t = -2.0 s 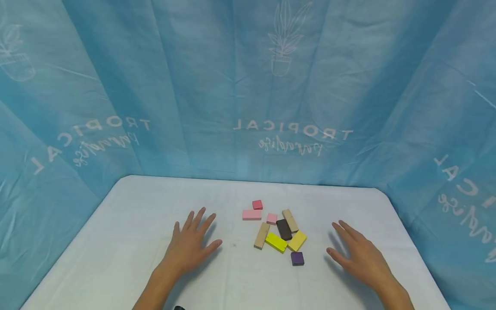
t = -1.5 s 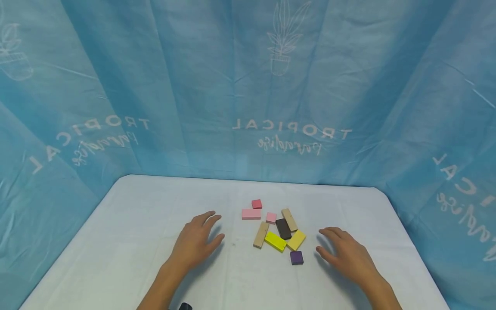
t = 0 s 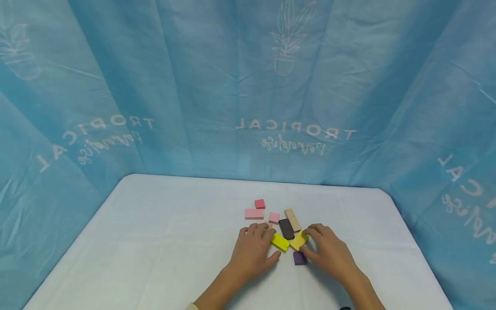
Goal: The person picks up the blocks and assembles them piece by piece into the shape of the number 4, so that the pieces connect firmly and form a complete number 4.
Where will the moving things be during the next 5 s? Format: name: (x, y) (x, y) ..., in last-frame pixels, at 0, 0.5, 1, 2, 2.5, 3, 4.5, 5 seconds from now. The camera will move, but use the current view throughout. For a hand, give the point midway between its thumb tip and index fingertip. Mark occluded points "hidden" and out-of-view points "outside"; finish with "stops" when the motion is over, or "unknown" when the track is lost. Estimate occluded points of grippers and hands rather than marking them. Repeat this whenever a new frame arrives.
bright yellow rectangular block: (279, 242) (279, 242) (281, 242) (281, 242) (282, 243) (282, 244) (281, 271) (276, 281)
left hand: (271, 240) (275, 246) (277, 244) (278, 241) (278, 241) (280, 243) (279, 272) (274, 282)

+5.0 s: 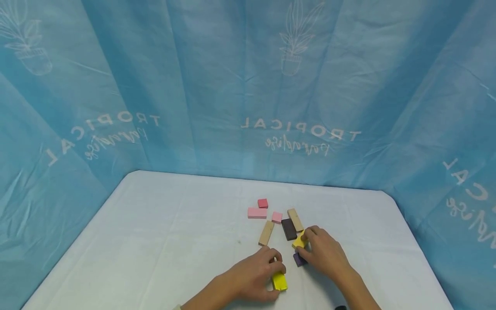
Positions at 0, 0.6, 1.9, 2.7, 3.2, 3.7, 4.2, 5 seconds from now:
bright yellow rectangular block: (279, 280) (277, 289) (277, 290) (278, 283) (277, 287) stops
left hand: (277, 281) (277, 290) (276, 291) (284, 280) (278, 265) (275, 244) (276, 227) (274, 215)

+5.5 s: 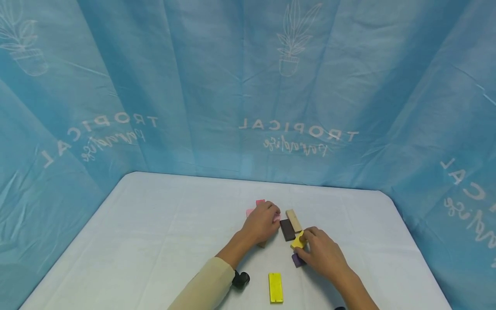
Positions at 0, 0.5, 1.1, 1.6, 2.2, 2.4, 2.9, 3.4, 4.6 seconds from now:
pale yellow rectangular block: (298, 240) (298, 241) (298, 241) (298, 241) (298, 241) (299, 241) (303, 244) (307, 247) (311, 257)
right hand: (292, 247) (291, 247) (292, 247) (292, 246) (292, 246) (292, 245) (296, 245) (300, 249) (303, 260)

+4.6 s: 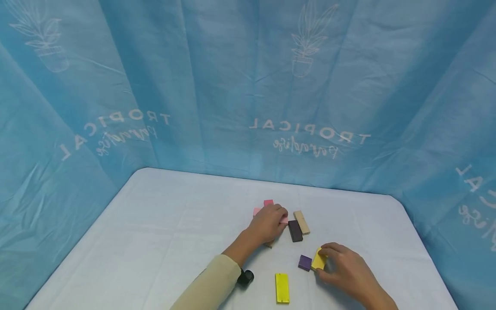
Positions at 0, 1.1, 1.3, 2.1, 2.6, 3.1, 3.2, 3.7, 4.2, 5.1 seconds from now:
bright yellow rectangular block: (282, 288) (282, 288) (282, 288) (282, 288) (282, 290) (281, 293) (281, 294) stops
pale yellow rectangular block: (319, 259) (298, 258) (294, 258) (285, 262) (285, 264) (284, 267) (283, 268) (283, 271) stops
purple square block: (305, 263) (287, 256) (284, 255) (275, 253) (274, 254) (273, 254) stops
right hand: (311, 262) (291, 260) (287, 260) (275, 265) (272, 270) (271, 273) (271, 273) (270, 277) (269, 278) (270, 285)

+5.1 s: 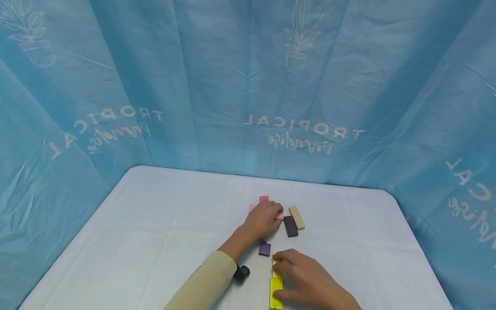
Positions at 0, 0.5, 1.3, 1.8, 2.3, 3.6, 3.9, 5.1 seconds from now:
light pink square block: (279, 216) (279, 216) (283, 219) (285, 225) (285, 233) (279, 245) stops
left hand: (277, 214) (277, 215) (281, 217) (282, 225) (281, 235) (276, 245) stops

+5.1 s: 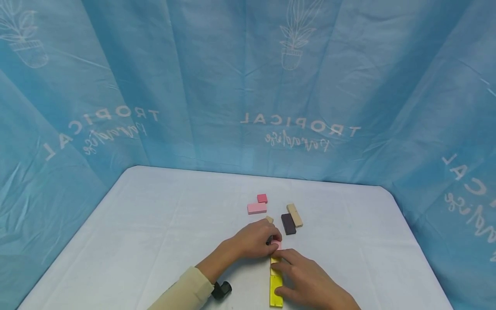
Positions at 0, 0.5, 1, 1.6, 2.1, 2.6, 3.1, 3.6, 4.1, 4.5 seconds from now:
light pink rectangular block: (257, 208) (257, 208) (257, 208) (257, 208) (258, 208) (257, 209) (256, 215) (257, 228) (255, 250) (257, 258)
left hand: (274, 243) (272, 243) (269, 225) (252, 209) (249, 209) (247, 211) (247, 217) (247, 231) (247, 250) (248, 256)

